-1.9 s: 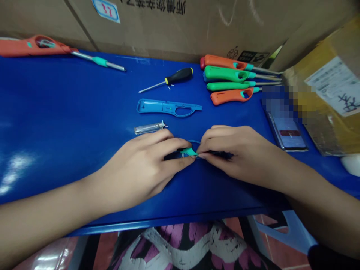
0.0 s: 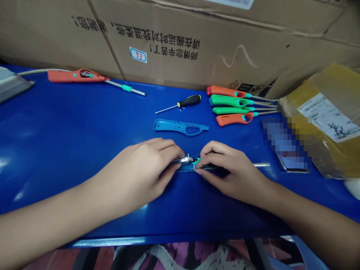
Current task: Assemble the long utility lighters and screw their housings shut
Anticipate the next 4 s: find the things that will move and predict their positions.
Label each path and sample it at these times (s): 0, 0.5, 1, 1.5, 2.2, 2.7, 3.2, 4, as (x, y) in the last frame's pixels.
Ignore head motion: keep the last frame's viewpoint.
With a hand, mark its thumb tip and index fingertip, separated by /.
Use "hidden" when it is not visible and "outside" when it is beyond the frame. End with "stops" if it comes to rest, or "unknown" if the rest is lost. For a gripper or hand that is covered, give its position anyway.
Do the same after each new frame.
clear gas cartridge: (181, 160) (184, 164) (188, 165) (188, 154) (189, 164) stops
left hand: (178, 163)/(184, 161) (180, 168)/(188, 166) (185, 167)/(189, 165) (188, 161)/(188, 160) (191, 171)/(187, 162) stops

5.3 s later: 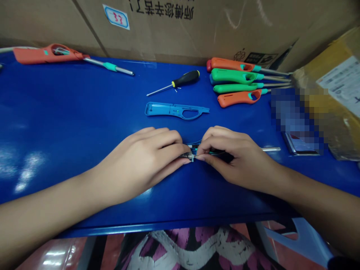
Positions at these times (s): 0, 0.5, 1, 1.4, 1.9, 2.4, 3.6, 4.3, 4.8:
blue lighter body with metal nozzle: (197, 150) (197, 150) (197, 151) (197, 150) (197, 150) (198, 151) (200, 156) (203, 148) (209, 145)
clear gas cartridge: (187, 156) (187, 156) (187, 157) (187, 158) (187, 156) (190, 157) (183, 159) (187, 150) (190, 147)
left hand: (187, 162)/(190, 153) (187, 163)/(189, 153) (187, 163)/(189, 153) (187, 163)/(189, 155) (187, 164)/(191, 153) (186, 163)/(194, 154) (183, 164)/(181, 157) (182, 155)/(186, 146) (182, 144)/(187, 135)
right hand: (202, 154)/(201, 160) (201, 155)/(200, 161) (202, 155)/(201, 161) (202, 155)/(202, 161) (202, 154)/(203, 159) (203, 153)/(202, 161) (197, 162)/(192, 155) (200, 158)/(190, 144) (202, 157)/(192, 138)

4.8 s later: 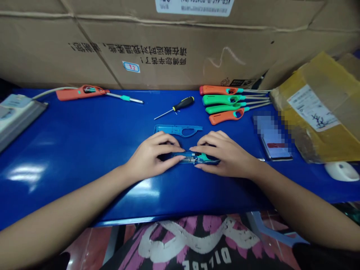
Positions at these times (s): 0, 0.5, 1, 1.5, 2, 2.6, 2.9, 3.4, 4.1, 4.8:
blue lighter body with metal nozzle: (201, 157) (199, 159) (200, 160) (187, 162) (186, 162) (195, 159) (196, 160) (197, 160) (199, 160) (192, 147)
clear gas cartridge: (188, 160) (184, 160) (183, 165) (182, 163) (180, 164) (186, 163) (187, 164) (189, 165) (190, 163) (181, 149)
left hand: (183, 158)/(186, 151) (181, 153)/(187, 151) (177, 159)/(182, 157) (179, 168)/(182, 157) (179, 169)/(184, 156) (183, 159)/(185, 150) (184, 162)/(186, 151) (186, 164)/(188, 152) (183, 169)/(192, 164) (175, 153)/(182, 150)
right hand: (197, 166)/(190, 152) (191, 166)/(190, 155) (189, 162)/(187, 156) (185, 168)/(183, 162) (186, 166)/(179, 166) (194, 157)/(193, 156) (194, 157)/(194, 155) (194, 162)/(196, 156) (202, 163)/(199, 150) (210, 148)/(214, 146)

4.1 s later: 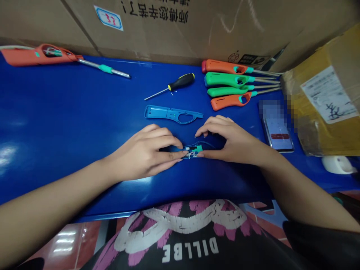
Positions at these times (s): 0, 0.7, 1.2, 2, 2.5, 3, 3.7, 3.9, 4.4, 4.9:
blue lighter body with metal nozzle: (197, 151) (189, 136) (188, 135) (185, 135) (188, 138) stops
blue housing cover half: (173, 114) (173, 114) (173, 114) (177, 122) (181, 133) (181, 134) stops
clear gas cartridge: (186, 155) (176, 138) (174, 136) (163, 136) hidden hidden hidden hidden hidden hidden
left hand: (178, 161)/(188, 156) (169, 142)/(177, 139) (169, 140)/(179, 132) (152, 117)/(161, 116) (165, 147)/(172, 131) (163, 145)/(174, 132) (166, 144)/(175, 133) (165, 146)/(174, 134) (168, 144)/(177, 132) (169, 146)/(175, 136)
right hand: (199, 154)/(196, 140) (210, 138)/(214, 135) (207, 135)/(210, 133) (202, 123)/(197, 116) (199, 138)/(196, 128) (197, 143)/(196, 131) (201, 143)/(202, 134) (202, 142)/(205, 136) (197, 140)/(194, 129) (195, 141)/(196, 134)

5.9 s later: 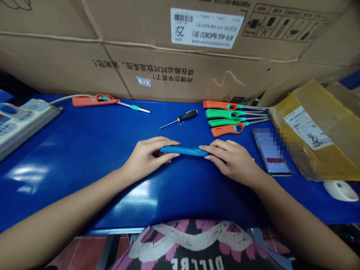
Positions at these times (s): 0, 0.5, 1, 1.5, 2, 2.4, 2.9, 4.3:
blue lighter body with metal nozzle: (191, 151) (191, 157) (194, 156) (193, 156) (189, 162) (191, 157) (192, 156) (194, 158)
blue housing cover half: (185, 151) (186, 157) (190, 157) (188, 156) (184, 164) (185, 157) stops
black and yellow screwdriver: (181, 119) (181, 119) (181, 119) (181, 119) (181, 119) (181, 119) (179, 120) (208, 132)
left hand: (178, 156)/(180, 145) (182, 165)/(184, 156) (184, 159)/(185, 150) (180, 163)/(185, 151) (180, 165)/(174, 166) (174, 156)/(177, 154) (172, 157)/(178, 150) (181, 124)/(179, 125)
right hand: (206, 156)/(200, 148) (203, 158)/(198, 154) (200, 157)/(196, 153) (201, 159)/(195, 151) (198, 163)/(194, 158) (203, 156)/(198, 156) (189, 117)/(179, 112) (212, 134)/(209, 137)

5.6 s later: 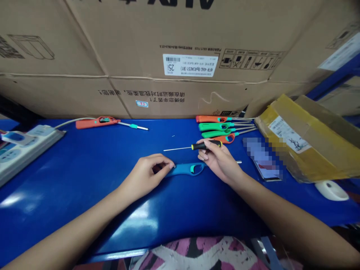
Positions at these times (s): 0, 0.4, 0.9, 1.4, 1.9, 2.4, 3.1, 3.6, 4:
blue lighter body with metal nozzle: (191, 170) (206, 175) (200, 178) (201, 177) (200, 177) (201, 176) (204, 177) stops
blue housing cover half: (185, 169) (200, 176) (195, 179) (196, 178) (195, 178) (196, 177) (199, 178) stops
black and yellow screwdriver: (196, 147) (215, 149) (207, 165) (205, 167) (204, 167) (204, 171) (204, 173) (199, 179) (197, 180)
small silver screw: (173, 166) (186, 181) (182, 183) (181, 182) (181, 181) (181, 182) hidden hidden hidden
left hand: (175, 165)/(176, 169) (187, 184)/(184, 187) (182, 186)/(182, 188) (182, 185)/(183, 186) (182, 185)/(185, 186) (181, 185)/(184, 187) (186, 193)/(186, 179) (188, 194)/(190, 178) (188, 193)/(190, 178)
right hand: (204, 141)/(201, 144) (215, 133)/(218, 145) (217, 149)/(214, 159) (218, 152)/(213, 161) (217, 153)/(213, 162) (215, 161)/(212, 167) (212, 161)/(213, 169) (205, 172)/(206, 176) (201, 175)/(205, 177)

